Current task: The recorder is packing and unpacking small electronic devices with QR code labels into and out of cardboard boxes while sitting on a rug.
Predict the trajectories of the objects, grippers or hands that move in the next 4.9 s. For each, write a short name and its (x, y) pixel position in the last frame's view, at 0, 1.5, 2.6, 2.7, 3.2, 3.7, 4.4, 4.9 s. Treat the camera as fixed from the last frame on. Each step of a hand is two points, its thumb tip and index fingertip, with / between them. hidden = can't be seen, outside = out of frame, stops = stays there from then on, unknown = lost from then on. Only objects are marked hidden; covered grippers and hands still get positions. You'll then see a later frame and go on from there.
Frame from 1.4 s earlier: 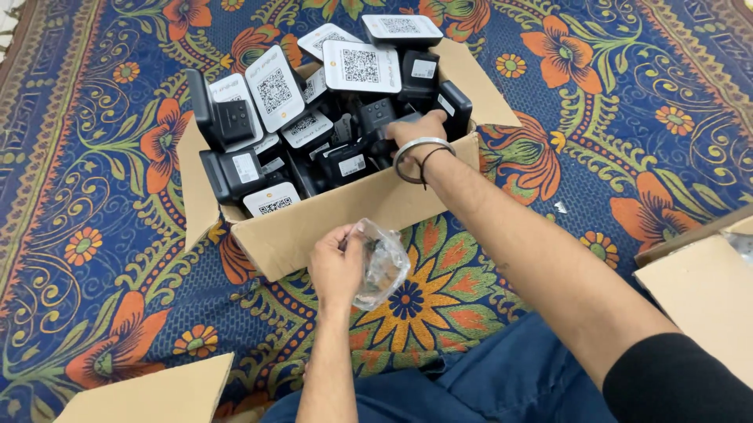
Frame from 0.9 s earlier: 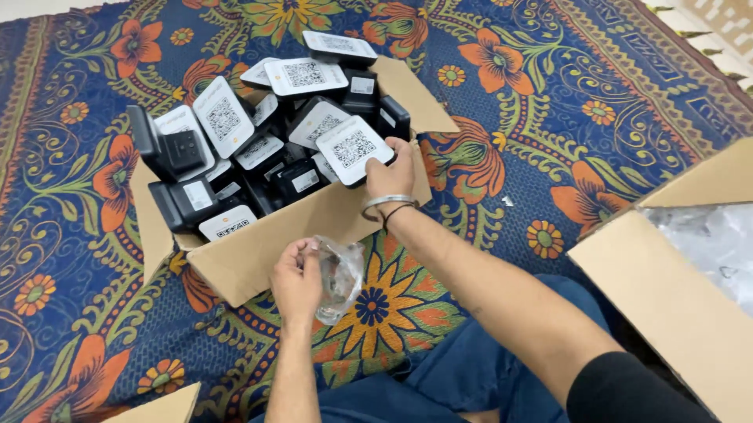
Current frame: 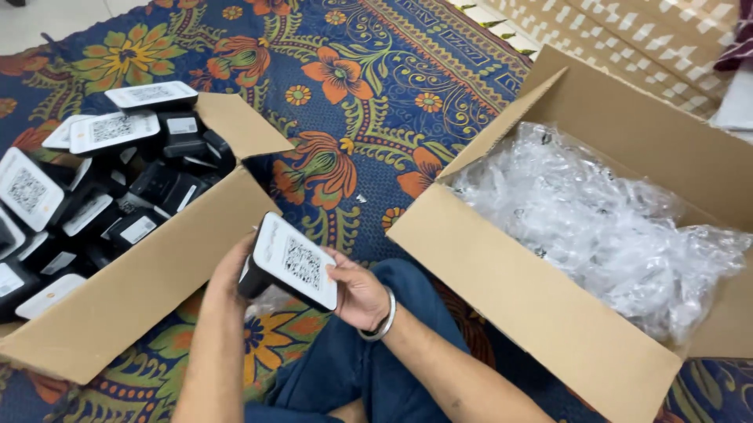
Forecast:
QR code device: (292, 263) (271, 298) (273, 259) (269, 262) (250, 271) (264, 286) (263, 306) (202, 302)
clear plastic bag: (266, 301) (189, 302) (282, 272) (279, 276) (262, 285) (270, 304) (259, 307) (197, 306)
left hand: (257, 229)/(268, 228) (246, 252)/(249, 250) (261, 271)/(258, 278) (271, 272)/(279, 269) (245, 289)/(259, 285) (252, 299)/(266, 298) (252, 321)/(241, 321) (206, 323)/(203, 309)
right hand: (328, 268)/(313, 249) (287, 284)/(285, 277) (303, 272)/(299, 254) (304, 277)/(296, 265) (299, 276)/(301, 249) (291, 291)/(294, 302) (283, 305)/(265, 292) (239, 349)/(235, 291)

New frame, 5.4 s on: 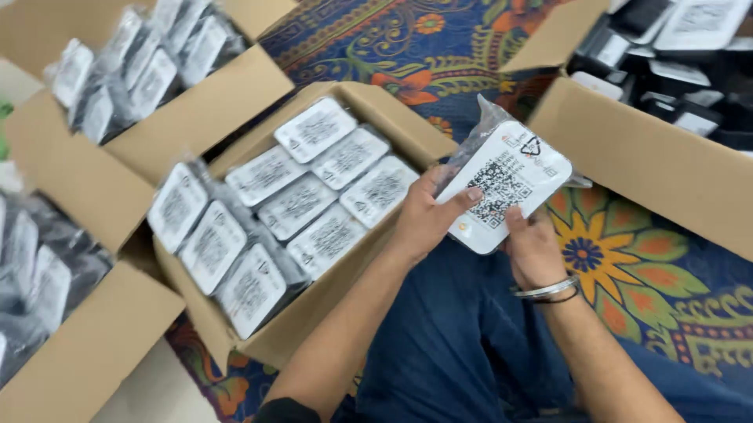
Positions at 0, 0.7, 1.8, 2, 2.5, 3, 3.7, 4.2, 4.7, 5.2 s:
QR code device: (504, 186) (344, 208) hidden hidden hidden hidden hidden hidden hidden hidden
clear plastic bag: (500, 176) (344, 208) hidden hidden hidden hidden hidden hidden hidden hidden
clear plastic bag: hidden hidden hidden hidden hidden outside (661, 298) (649, 281) (661, 298) (659, 269)
left hand: (479, 194)/(474, 179) (286, 206)/(272, 186) outside outside outside outside (649, 267)/(651, 254) (618, 215)/(614, 227) (614, 205)/(616, 210) (634, 286)/(651, 282)
right hand: (516, 211)/(498, 201) (357, 195)/(347, 183) outside outside outside outside (675, 324)/(682, 315) (733, 337)/(734, 327) (742, 353)/(734, 353) (645, 334)/(666, 316)

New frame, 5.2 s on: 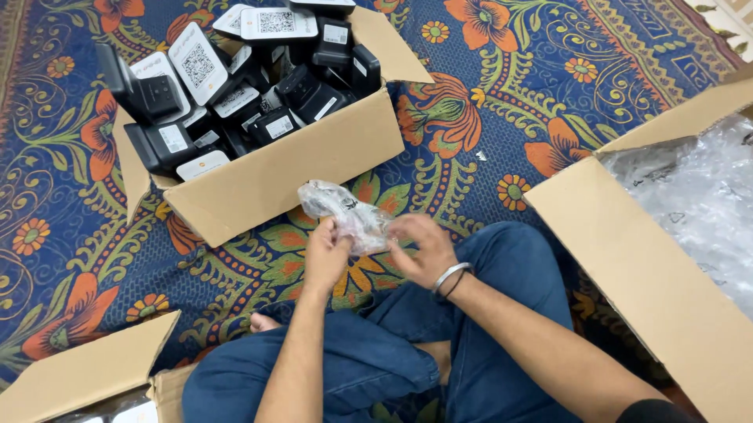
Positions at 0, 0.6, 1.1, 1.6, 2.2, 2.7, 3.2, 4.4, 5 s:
QR code device: (138, 88) (138, 88) (138, 88) (144, 77) (352, 217) (357, 224) (336, 264) (358, 212) (337, 231)
clear plastic bag: (347, 217) (336, 239) (176, 275) (171, 251) (244, 262) (292, 276) (280, 271) (366, 213) (347, 232)
left hand: (357, 235)/(360, 222) (301, 219)/(301, 206) (183, 226)/(179, 221) (222, 194)/(217, 217) (290, 198)/(285, 219) (286, 233)/(289, 239) (292, 230)/(300, 232) (398, 279)/(401, 272) (400, 296)/(405, 285)
right hand: (385, 262)/(376, 243) (375, 243)/(371, 227) (155, 128)/(191, 107) (143, 75)/(157, 68) (386, 226)/(364, 229) (378, 236)/(367, 232) (353, 269)/(349, 258) (382, 243)/(382, 225) (367, 258)/(353, 242)

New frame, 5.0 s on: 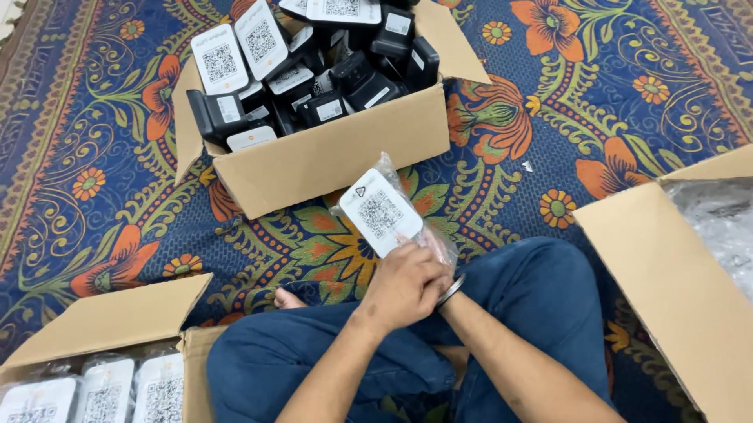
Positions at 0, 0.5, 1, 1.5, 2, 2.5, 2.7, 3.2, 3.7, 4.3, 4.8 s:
QR code device: (380, 213) (355, 211) (344, 207) (390, 223) (402, 234) (389, 206) (345, 215) (105, 418) outside outside outside
clear plastic bag: (391, 215) (367, 222) (360, 229) (390, 244) (400, 240) (391, 203) (343, 206) (93, 414) outside outside outside
left hand: (437, 282)/(443, 273) (361, 215)/(368, 214) (347, 213)/(354, 213) (387, 233)/(392, 226) (382, 248)/(371, 245) (375, 217)/(379, 209) (329, 225)/(323, 208) outside/(69, 415) outside outside outside
right hand: (404, 243)/(392, 226) (393, 242)/(379, 236) (426, 229)/(426, 225) (405, 243)/(405, 252) (420, 244)/(446, 199) (404, 241)/(395, 206) (367, 276)/(359, 251) (148, 370)/(132, 349) outside outside outside

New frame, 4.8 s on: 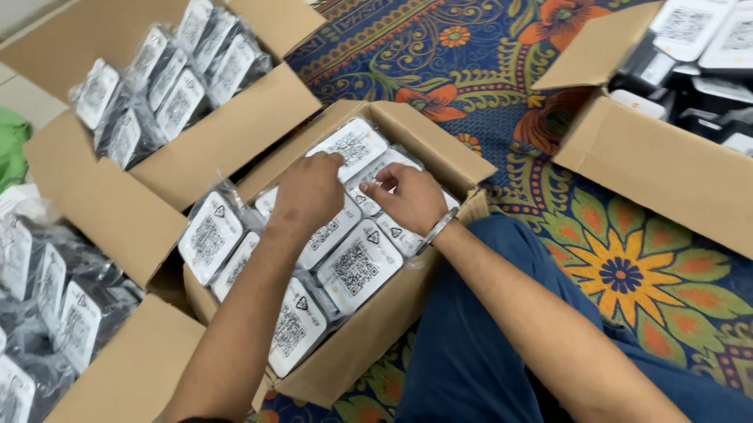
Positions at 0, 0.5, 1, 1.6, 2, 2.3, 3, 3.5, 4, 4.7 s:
clear plastic bag: hidden hidden hidden outside (748, 307) (698, 268) (687, 266) (632, 254) (659, 279) (570, 139)
left hand: (332, 179)/(340, 164) outside outside outside (745, 237)/(739, 240) (695, 189)/(695, 198) (664, 197)/(652, 204) (624, 205)/(621, 208) (674, 253)/(686, 244) (639, 166)/(616, 157)
right hand: (362, 190)/(381, 186) outside outside outside outside outside outside (621, 308)/(657, 290) (689, 296)/(684, 302) (606, 64)/(678, 56)

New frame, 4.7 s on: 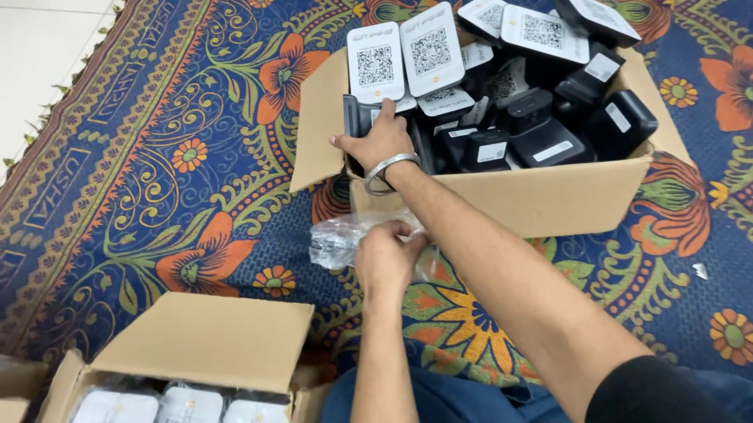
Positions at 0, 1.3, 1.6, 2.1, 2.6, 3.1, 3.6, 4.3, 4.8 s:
QR code device: (365, 122) (561, 352) (575, 323) (514, 355) (511, 342) (493, 306) (581, 317) (534, 319) (524, 305)
clear plastic bag: (353, 243) (456, 344) (470, 332) (428, 300) (487, 311) (531, 308) (597, 340) (545, 340) (538, 336)
left hand: (430, 236)/(407, 232) (479, 303)/(479, 305) (495, 299)/(490, 297) (497, 295)/(498, 301) (580, 349)/(567, 342) (666, 409)/(654, 396) outside/(663, 418) (545, 325)/(542, 317) (527, 309)/(526, 301)
right hand: (333, 143)/(391, 98) (568, 364)/(574, 308) (604, 352)/(605, 333) (555, 372)/(541, 362) (546, 365)/(536, 356) (533, 369)/(538, 345) (593, 337)/(576, 319) (578, 350)/(563, 316) (679, 335)/(596, 341)

